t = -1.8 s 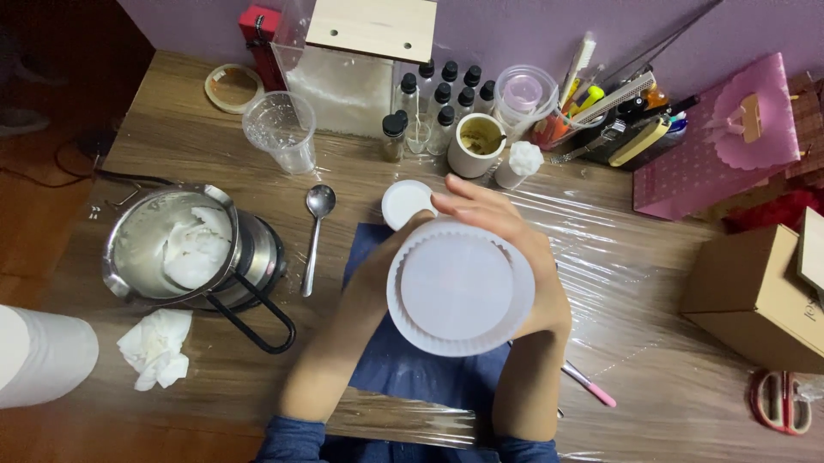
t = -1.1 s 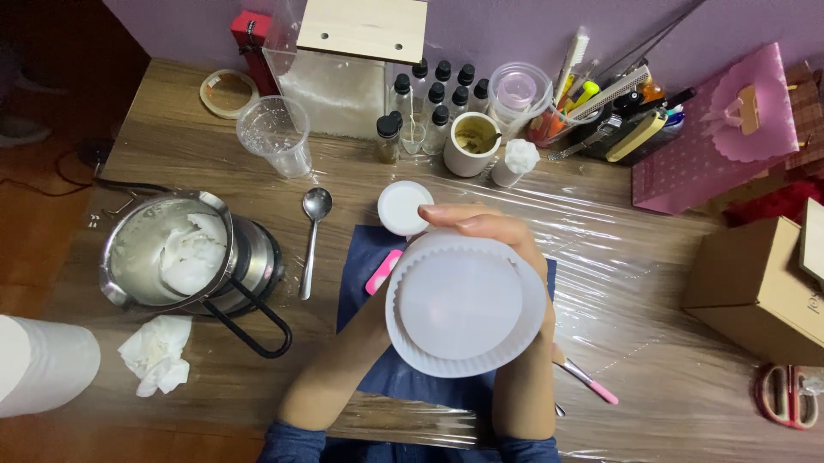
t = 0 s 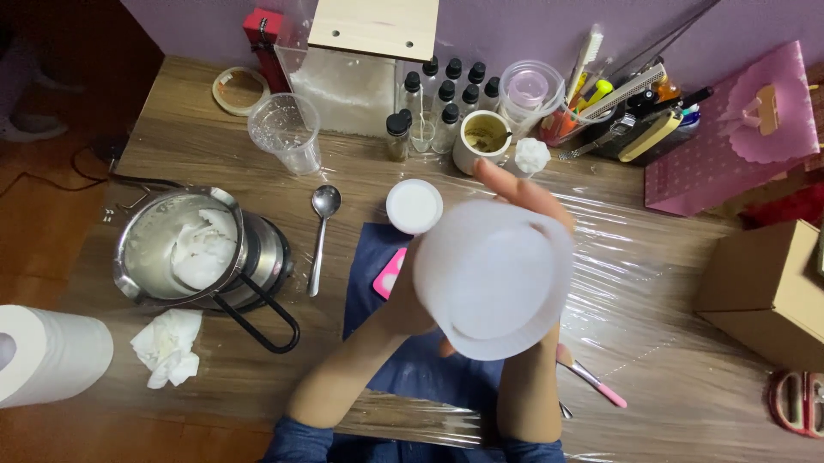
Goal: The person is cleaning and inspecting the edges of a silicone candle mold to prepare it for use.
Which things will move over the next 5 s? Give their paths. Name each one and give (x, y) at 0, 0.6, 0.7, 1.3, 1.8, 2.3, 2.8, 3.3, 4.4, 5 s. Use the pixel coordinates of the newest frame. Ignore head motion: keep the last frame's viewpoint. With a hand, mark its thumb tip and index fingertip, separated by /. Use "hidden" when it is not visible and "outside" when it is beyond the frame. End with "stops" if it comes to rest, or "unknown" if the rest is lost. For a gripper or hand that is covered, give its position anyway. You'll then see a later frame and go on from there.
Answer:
translucent ribbed silicone mold: (492, 278) (464, 240) (461, 244) (453, 234) (479, 209) (459, 217) (468, 240) (463, 234) (457, 215) (471, 259)
left hand: (455, 264)/(472, 255) (387, 188)/(480, 160) (395, 188)/(479, 158) (390, 197)/(453, 159) (425, 205)/(443, 154) (419, 195)/(445, 194) (416, 185)/(453, 219) (409, 186)/(439, 212) (459, 255)/(441, 176) (495, 304)/(470, 229)
right hand: (537, 335)/(515, 189) (446, 319)/(521, 159) (475, 335)/(523, 162) (463, 262)/(476, 201) (516, 198)/(510, 163) (502, 193)/(473, 194) (528, 191)/(482, 213) (524, 204)/(477, 215) (484, 257)/(501, 163) (486, 302)/(496, 223)

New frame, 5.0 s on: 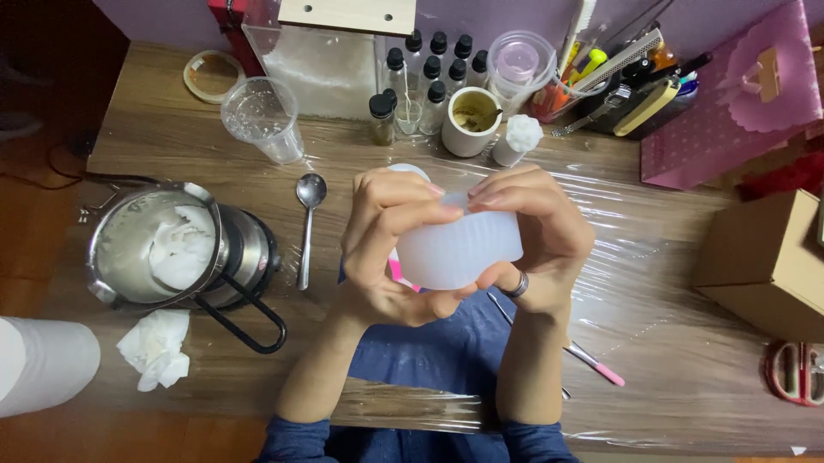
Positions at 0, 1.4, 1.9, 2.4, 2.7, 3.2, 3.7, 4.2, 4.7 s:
translucent ribbed silicone mold: (458, 244) (433, 208) (474, 207) (467, 244) (465, 217) (460, 237) (449, 254) (452, 263) (470, 252)
left hand: (485, 292)/(455, 212) (368, 192)/(408, 145) (420, 203)/(458, 159) (381, 196)/(461, 199) (482, 274)/(470, 183) (445, 201)/(455, 205) (434, 194)/(437, 195) (439, 210)/(452, 179) (493, 275)/(454, 245)
right hand: (476, 289)/(484, 205) (494, 290)/(492, 144) (485, 251)/(490, 157) (474, 304)/(475, 198) (458, 259)/(483, 174) (473, 215)/(468, 201) (470, 210)/(467, 230) (471, 200)/(465, 231) (513, 199)/(506, 234)

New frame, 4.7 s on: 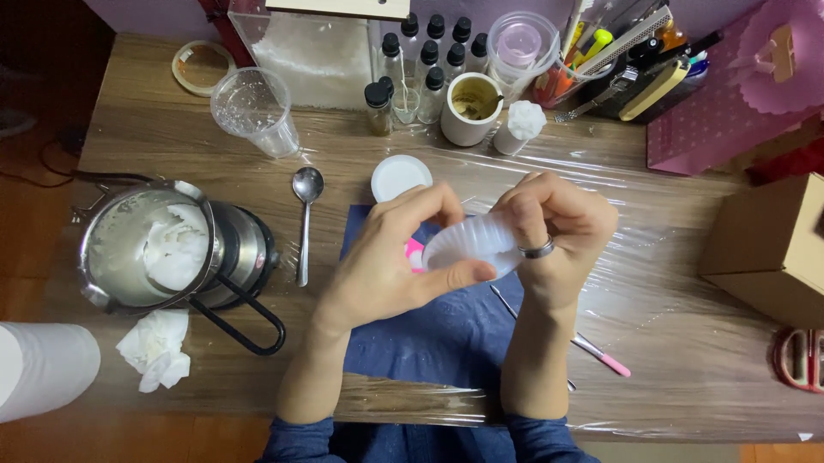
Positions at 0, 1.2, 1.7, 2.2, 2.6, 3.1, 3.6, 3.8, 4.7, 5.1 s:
translucent ribbed silicone mold: (471, 247) (460, 187) (456, 219) (448, 203) (446, 202) (464, 206) (458, 216) (453, 211) (478, 210) (470, 248)
left hand: (495, 270)/(454, 239) (407, 181)/(428, 140) (448, 222)/(444, 164) (433, 221)/(415, 152) (400, 212)/(407, 160) (457, 217)/(415, 160) (448, 207)/(419, 158) (451, 214)/(419, 158) (499, 323)/(425, 143) (497, 296)/(455, 168)
right hand: (515, 190)/(508, 226) (470, 213)/(508, 141) (441, 245)/(450, 177) (477, 246)/(497, 156) (487, 213)/(490, 156) (510, 187)/(490, 152) (496, 182)/(495, 213) (484, 197)/(481, 160) (532, 170)/(500, 142) (644, 268)/(481, 163)

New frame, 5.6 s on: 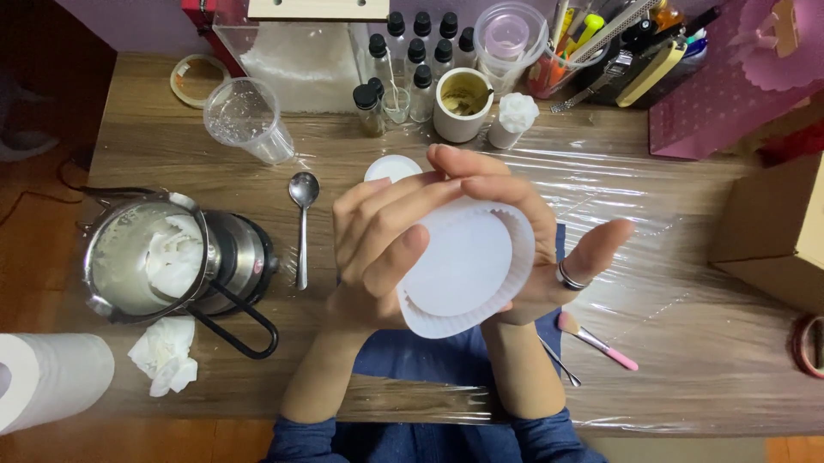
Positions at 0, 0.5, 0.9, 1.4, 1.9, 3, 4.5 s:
translucent ribbed silicone mold: (465, 266) (471, 280) (471, 281) (444, 241) (443, 192) (432, 146) (415, 170)
steel melting pot with black handle: (149, 257) (149, 257) (149, 257) (149, 257) (149, 257) (138, 261) (133, 269)
left hand: (440, 265)/(433, 219) (518, 329)/(436, 257) (510, 334)/(427, 269) (415, 314)/(410, 149) (404, 152)/(431, 149) (381, 135)/(407, 132) (346, 158)/(392, 97)
right hand: (624, 235)/(471, 196) (607, 222)/(476, 236) (608, 221)/(476, 239) (595, 215)/(462, 128) (490, 132)/(447, 120) (259, 340)/(289, 326) (395, 222)/(446, 137)

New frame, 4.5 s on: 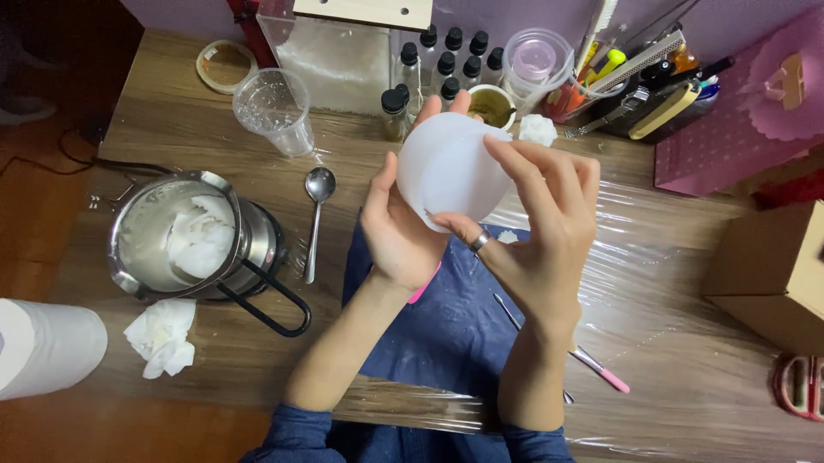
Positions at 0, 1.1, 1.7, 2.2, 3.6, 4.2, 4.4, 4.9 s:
translucent ribbed silicone mold: (455, 171) (468, 202) (469, 212) (413, 189) (454, 220) (444, 212) (435, 209) (431, 209)
left hand: (389, 152)/(436, 100) (400, 190)/(471, 115) (418, 200)/(501, 147) (356, 149)/(447, 115) (395, 162)/(470, 107) (370, 174)/(432, 111) (360, 175)/(420, 107) (358, 174)/(412, 105)
right hand: (432, 219)/(491, 143) (451, 241)/(503, 207) (453, 236)/(502, 221) (592, 285)/(581, 290) (438, 296)/(491, 165) (453, 322)/(488, 158) (443, 322)/(464, 177) (397, 307)/(410, 194)

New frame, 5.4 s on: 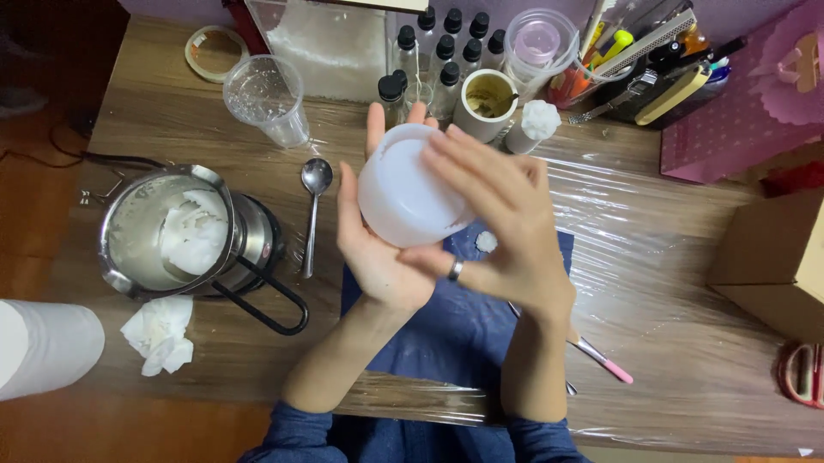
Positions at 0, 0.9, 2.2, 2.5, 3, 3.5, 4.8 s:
translucent ribbed silicone mold: (417, 185) (500, 165) (518, 201) (496, 196) (477, 190) (576, 204) (462, 210)
left hand: (339, 167)/(378, 106) (453, 203)/(458, 138) (512, 212)/(490, 189) (482, 200)/(453, 195) (462, 186)/(431, 191) (540, 245)/(510, 223) (444, 219)/(401, 164)
right hand: (401, 263)/(427, 157) (567, 193)/(533, 134) (510, 201)/(547, 186) (488, 208)/(535, 197) (493, 206)/(514, 204) (596, 196)/(635, 203) (510, 232)/(515, 209)

